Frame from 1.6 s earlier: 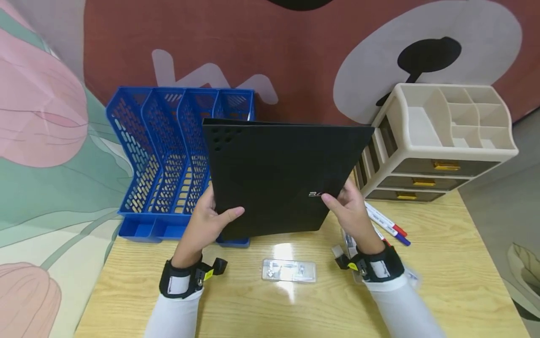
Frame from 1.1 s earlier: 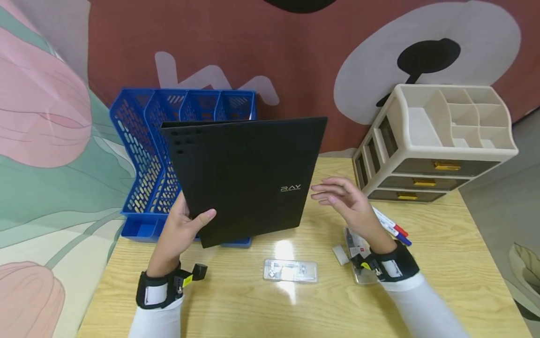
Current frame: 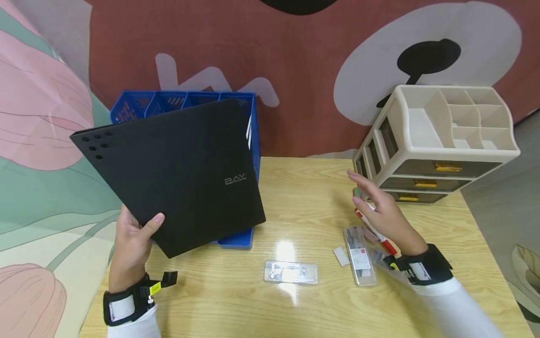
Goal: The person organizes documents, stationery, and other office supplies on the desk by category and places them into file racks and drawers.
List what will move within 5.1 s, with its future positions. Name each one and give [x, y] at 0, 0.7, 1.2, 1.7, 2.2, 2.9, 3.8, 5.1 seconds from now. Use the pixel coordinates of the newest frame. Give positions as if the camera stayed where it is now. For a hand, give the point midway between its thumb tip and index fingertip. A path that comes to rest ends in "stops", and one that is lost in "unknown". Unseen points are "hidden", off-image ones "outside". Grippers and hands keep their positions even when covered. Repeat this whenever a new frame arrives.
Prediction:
black folder: [184, 171] [147, 169] [124, 161] [113, 161] [136, 152] [166, 138] [179, 125] [193, 145]
left hand: [158, 201] [131, 207] [120, 202] [105, 201] [125, 193] [161, 174] [177, 163] [196, 181]
right hand: [354, 189] [356, 199] [357, 203] [359, 203] [354, 208] [356, 209] [360, 212] [363, 217]

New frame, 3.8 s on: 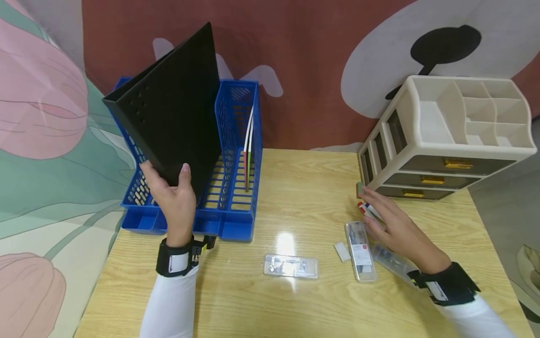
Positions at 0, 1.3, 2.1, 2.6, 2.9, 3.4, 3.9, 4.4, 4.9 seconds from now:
black folder: [177, 115] [192, 136] [200, 139] [204, 139] [203, 139] stops
left hand: [175, 155] [196, 174] [209, 179] [213, 182] [214, 181] [213, 178] [191, 186] [218, 196] [264, 203]
right hand: [364, 209] [367, 213] [380, 218] [383, 219] [385, 220] [390, 221] [394, 220] [402, 211] [410, 204]

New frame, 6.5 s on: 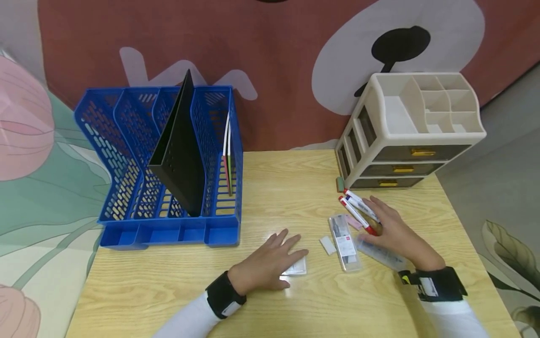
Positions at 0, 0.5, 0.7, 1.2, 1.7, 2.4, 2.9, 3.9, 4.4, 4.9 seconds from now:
clear flat plastic case: [288, 267] [287, 258] [289, 256] [294, 248] [289, 237] [274, 222] [265, 208] [266, 204] stops
clear compass case with white label: [344, 243] [344, 243] [344, 243] [339, 243] [332, 239] [316, 224] [305, 213] stops
translucent pen case: [381, 253] [380, 255] [378, 255] [370, 251] [361, 246] [345, 233] [334, 224] [337, 221] stops
white eraser: [327, 245] [327, 245] [327, 245] [326, 249] [321, 243] [304, 226] [294, 216] [292, 212] stops
green eraser: [340, 184] [340, 184] [340, 184] [335, 184] [331, 180] stops
red-capped white marker: [359, 216] [359, 218] [357, 218] [348, 213] [339, 209] [326, 199] [317, 192] stops
red-capped white marker: [363, 204] [362, 205] [361, 206] [350, 203] [344, 201] [329, 192] [320, 186] stops
blue-capped white marker: [365, 209] [359, 209] [357, 210] [351, 209] [343, 205] [329, 197] [320, 191] [327, 199] stops
small pink stationery piece: [354, 223] [354, 223] [353, 223] [346, 220] [337, 215] hidden hidden [315, 197] stops
left hand: [302, 272] [309, 262] [310, 259] [320, 257] [313, 254] [300, 232] [291, 215] [285, 211] [291, 215] [286, 222]
right hand: [364, 218] [361, 229] [359, 230] [353, 227] [343, 224] unknown

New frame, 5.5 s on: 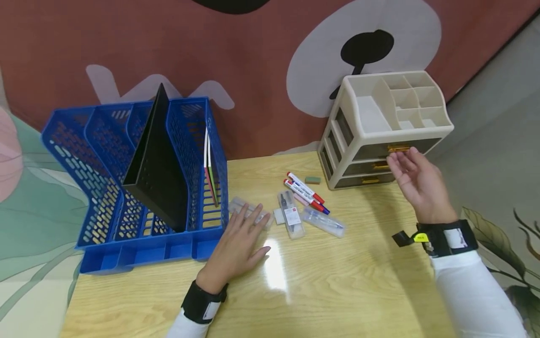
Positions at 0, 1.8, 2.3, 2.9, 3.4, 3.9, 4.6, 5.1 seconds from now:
smoky transparent drawer with gold handle: [397, 148] hidden [412, 172] [417, 178] stops

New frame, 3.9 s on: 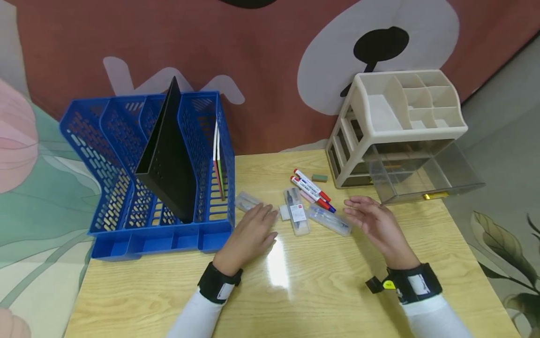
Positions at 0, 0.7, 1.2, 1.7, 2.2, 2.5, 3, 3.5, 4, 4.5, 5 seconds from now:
red-capped white marker: [310, 192] [310, 192] [310, 192] [306, 189] [303, 189] [301, 188] [289, 203] [281, 209] [286, 210] [317, 198] [377, 180]
right hand: [358, 202] [325, 175] [318, 176] [309, 188] [308, 191] [304, 192] [292, 203] [286, 214] [291, 215] [324, 207] [373, 188]

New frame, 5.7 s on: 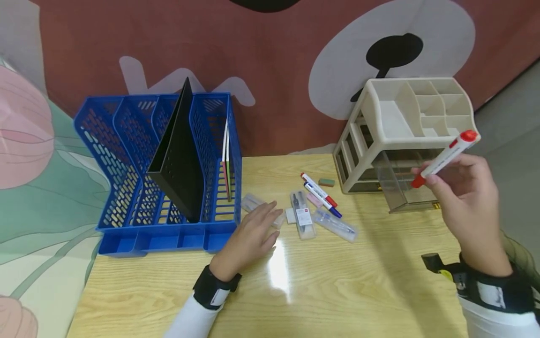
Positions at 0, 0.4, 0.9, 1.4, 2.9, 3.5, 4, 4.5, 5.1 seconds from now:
red-capped white marker: [444, 160] [423, 166] [422, 171] [415, 169] [393, 184] [390, 178] stops
left hand: [283, 222] [280, 230] [276, 235] [273, 240] [278, 249] unknown
right hand: [435, 168] [430, 171] [436, 177] [425, 176] [392, 178] [396, 166] [361, 191] [338, 205] [330, 206]

